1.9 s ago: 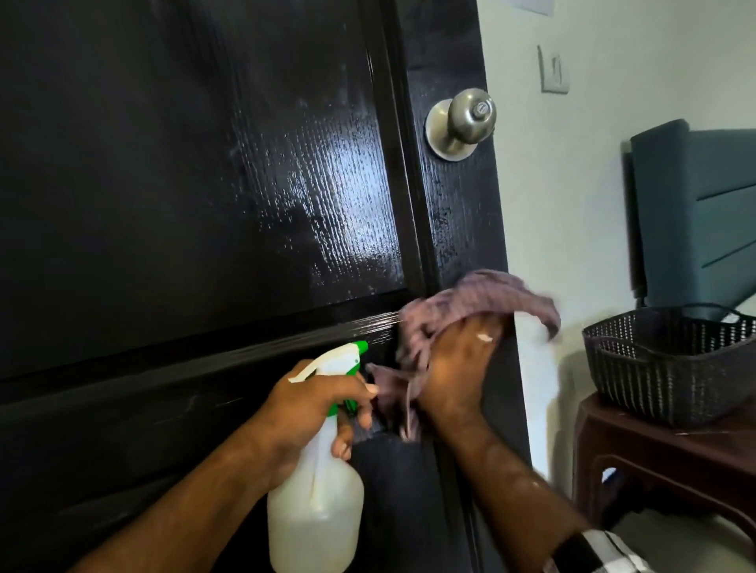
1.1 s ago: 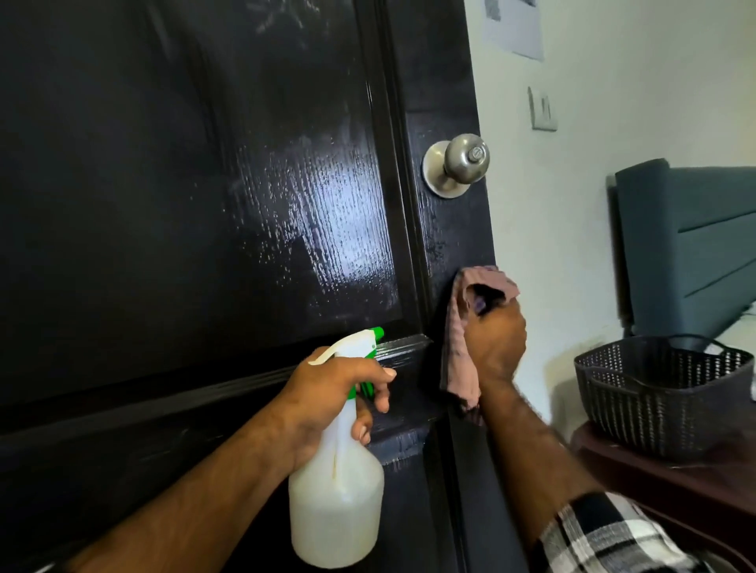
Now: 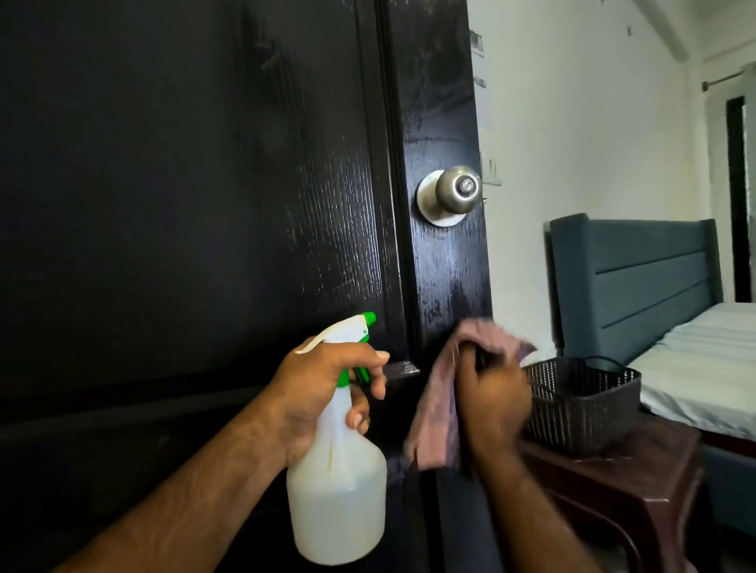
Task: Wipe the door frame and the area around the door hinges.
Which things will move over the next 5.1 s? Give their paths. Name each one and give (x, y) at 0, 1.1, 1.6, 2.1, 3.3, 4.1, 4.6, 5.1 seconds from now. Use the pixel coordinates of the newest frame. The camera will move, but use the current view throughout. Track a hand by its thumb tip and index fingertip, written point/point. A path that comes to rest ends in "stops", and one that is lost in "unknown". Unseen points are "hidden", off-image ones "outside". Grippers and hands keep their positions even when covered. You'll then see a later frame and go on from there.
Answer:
white spray bottle with green nozzle: (338, 449) outside outside outside outside outside outside outside
pink and purple checked cloth: (455, 372) (501, 518) (502, 542) (508, 549) outside outside outside outside
black panelled wooden door: (248, 284) (292, 393) (294, 395) (300, 405) (320, 494) (272, 468) (269, 457) (267, 448)
left hand: (388, 370)/(377, 384) (418, 528)/(406, 541) (412, 563)/outside outside outside outside outside outside
right hand: (472, 360)/(484, 381) (507, 487)/(506, 486) (508, 508)/(501, 514) (479, 510)/(496, 509) outside outside unknown

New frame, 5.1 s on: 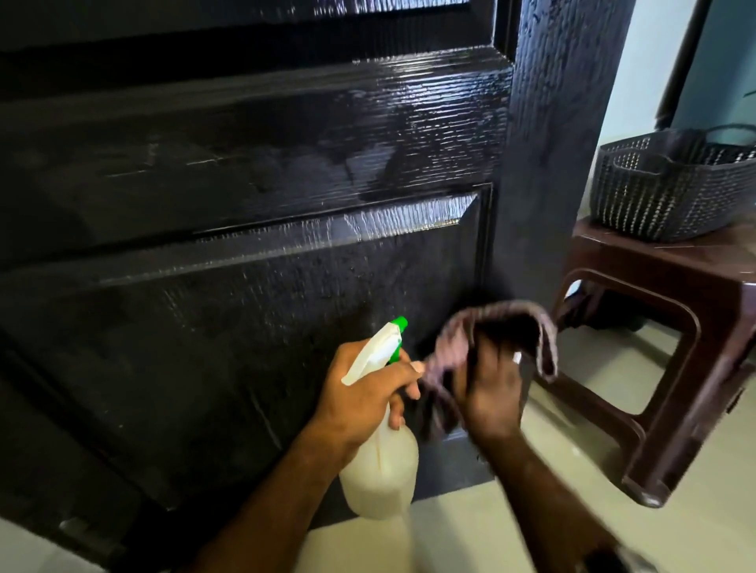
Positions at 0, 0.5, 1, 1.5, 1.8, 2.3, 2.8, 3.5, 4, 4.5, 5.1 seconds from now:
white spray bottle with green nozzle: (379, 435) (360, 448) (227, 425) (141, 441) (114, 465) (87, 475) (102, 522) (135, 563) (159, 560) outside (236, 548)
pink and purple checked cloth: (478, 337) (449, 299) (451, 243) (305, 235) (235, 254) (187, 288) (155, 286) (186, 355) (225, 384) (280, 444) (337, 391)
black panelled wooden door: (295, 213) (300, 251) (248, 212) (188, 193) (145, 191) (124, 189) (122, 205) (176, 262) (184, 314) (211, 332) (240, 321)
left hand: (416, 363)/(406, 378) (381, 386)/(368, 407) (252, 371)/(247, 376) (158, 376)/(157, 383) (148, 399)/(129, 404) (110, 405)/(86, 406) (103, 465)/(88, 465) (152, 522)/(134, 514) (171, 527)/(162, 525) (197, 552)/(184, 548) (261, 503)/(246, 506)
right hand: (459, 350)/(474, 322) (453, 291)/(455, 285) (393, 245)/(395, 231) (250, 308)/(239, 286) (236, 288)/(245, 270) (163, 365)/(173, 323) (168, 322)/(164, 288) (186, 430)/(150, 421) (225, 425)/(207, 381) (303, 438)/(287, 421) (336, 397)/(334, 369)

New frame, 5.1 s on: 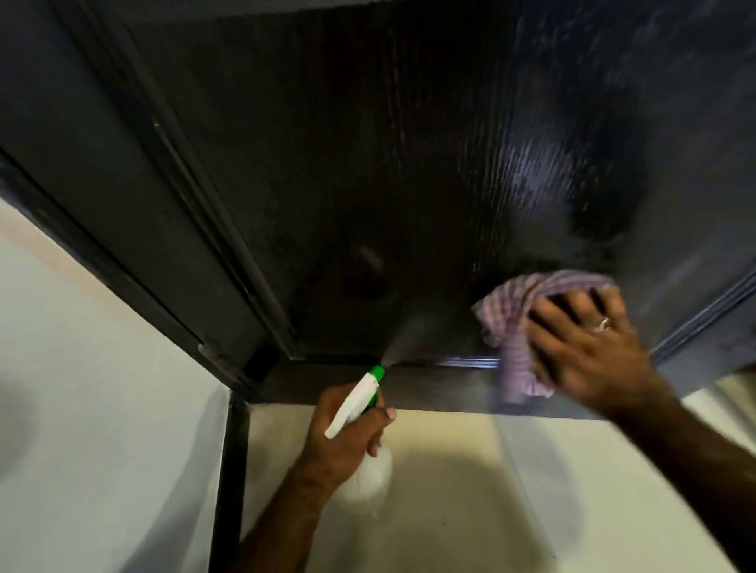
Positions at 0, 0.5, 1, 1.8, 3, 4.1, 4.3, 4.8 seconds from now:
white spray bottle with green nozzle: (364, 447) (392, 422) (414, 398) (438, 371) (462, 375) (273, 412) (253, 416) (281, 412)
pink and purple checked cloth: (526, 317) (493, 332) (452, 298) (563, 327) (545, 318) (340, 345) (306, 347) (346, 346)
black panelled wooden door: (413, 183) (429, 164) (472, 138) (449, 180) (453, 229) (342, 260) (327, 260) (305, 263)
left hand: (397, 410)/(376, 405) (428, 387)/(411, 391) unknown
right hand: (525, 325)/(526, 285) (528, 360)/(518, 330) (497, 301)/(501, 279) (538, 317)/(548, 310) (544, 312)/(552, 312) (302, 361)/(305, 348) (282, 373)/(291, 351) (337, 357)/(335, 356)

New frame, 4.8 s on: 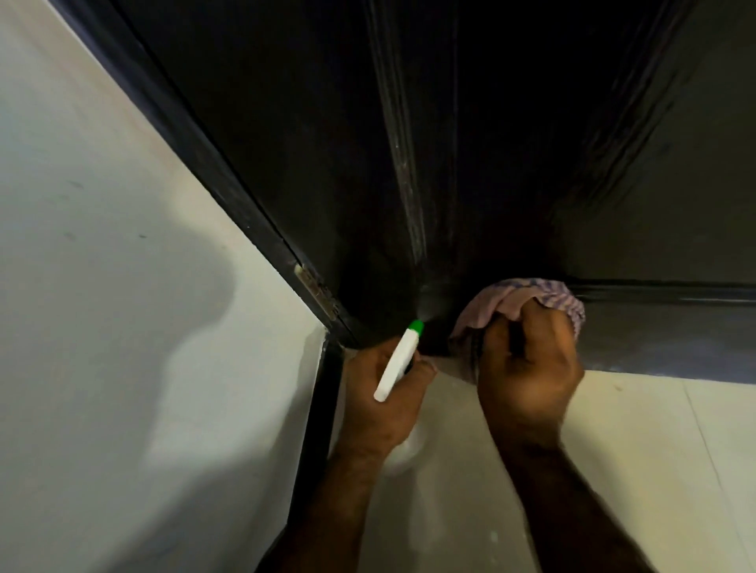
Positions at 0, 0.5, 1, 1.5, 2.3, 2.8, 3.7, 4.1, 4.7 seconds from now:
white spray bottle with green nozzle: (399, 380) (401, 404) (420, 405) (484, 411) (630, 402) (681, 390) (720, 394) (748, 394) outside
pink and purple checked cloth: (514, 307) (504, 342) (511, 363) (692, 405) (698, 377) outside outside outside outside
black panelled wooden door: (472, 160) (496, 167) (515, 185) (518, 189) (637, 210) (694, 224) (709, 221) (730, 219) outside
left hand: (430, 358)/(417, 346) (420, 376)/(407, 367) (439, 387)/(425, 372) (509, 402)/(510, 395) (662, 406)/(654, 397) (714, 396)/(712, 386) (749, 396)/(748, 387) outside outside
right hand: (496, 320)/(490, 318) (508, 367)/(500, 349) (466, 365)/(505, 346) (688, 388)/(702, 390) (694, 372)/(705, 360) outside outside outside outside

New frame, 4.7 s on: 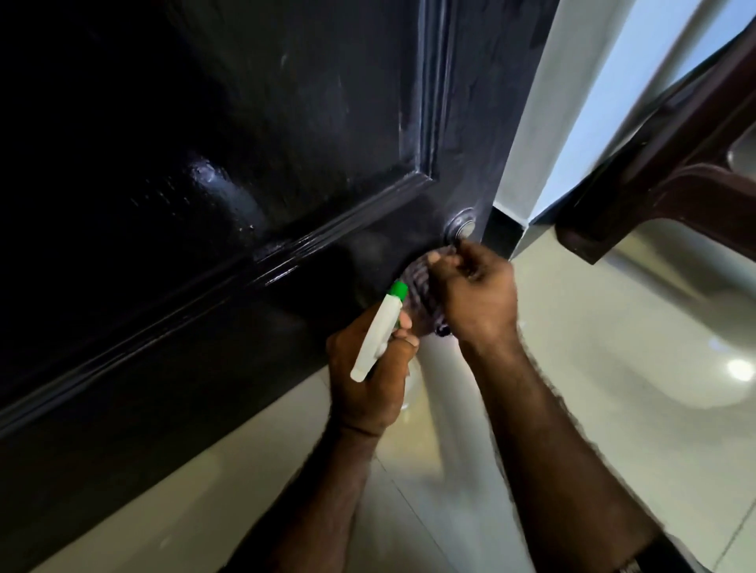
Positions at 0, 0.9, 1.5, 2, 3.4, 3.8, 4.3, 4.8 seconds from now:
white spray bottle with green nozzle: (385, 345) (387, 343) (384, 340) (385, 342) (293, 208) (264, 116) (323, 269) (289, 255)
pink and purple checked cloth: (428, 289) (478, 242) (466, 244) (459, 220) (563, 36) outside outside (448, 124)
black panelled wooden door: (242, 207) (233, 178) (219, 164) (223, 173) outside outside hidden outside
left hand: (404, 334)/(406, 334) (402, 331)/(405, 327) (401, 331)/(404, 330) (401, 327)/(404, 336) (341, 174)/(360, 188) (304, 24)/(337, 35) (389, 79)/(354, 176) (306, 84)/(322, 137)
right hand: (438, 266)/(439, 266) (485, 238)/(483, 222) (444, 261)/(454, 224) (491, 188)/(483, 192) (417, 71)/(433, 25) outside outside (405, 186)/(423, 94)

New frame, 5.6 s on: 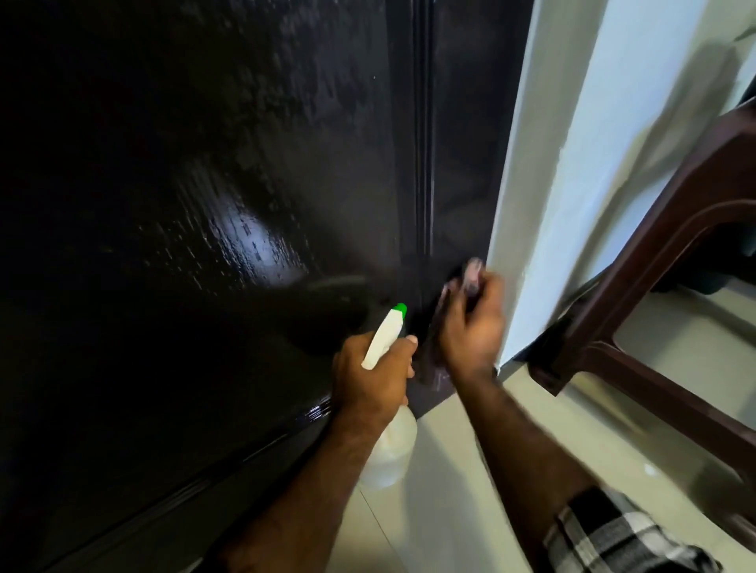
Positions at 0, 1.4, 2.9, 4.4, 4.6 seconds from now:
white spray bottle with green nozzle: (386, 404) outside outside outside outside
pink and purple checked cloth: (452, 307) outside (328, 6) (203, 90) outside
black panelled wooden door: (242, 242) hidden outside outside outside
left hand: (411, 339)/(410, 366) outside outside outside outside
right hand: (463, 286)/(468, 277) outside outside (241, 13)/outside outside

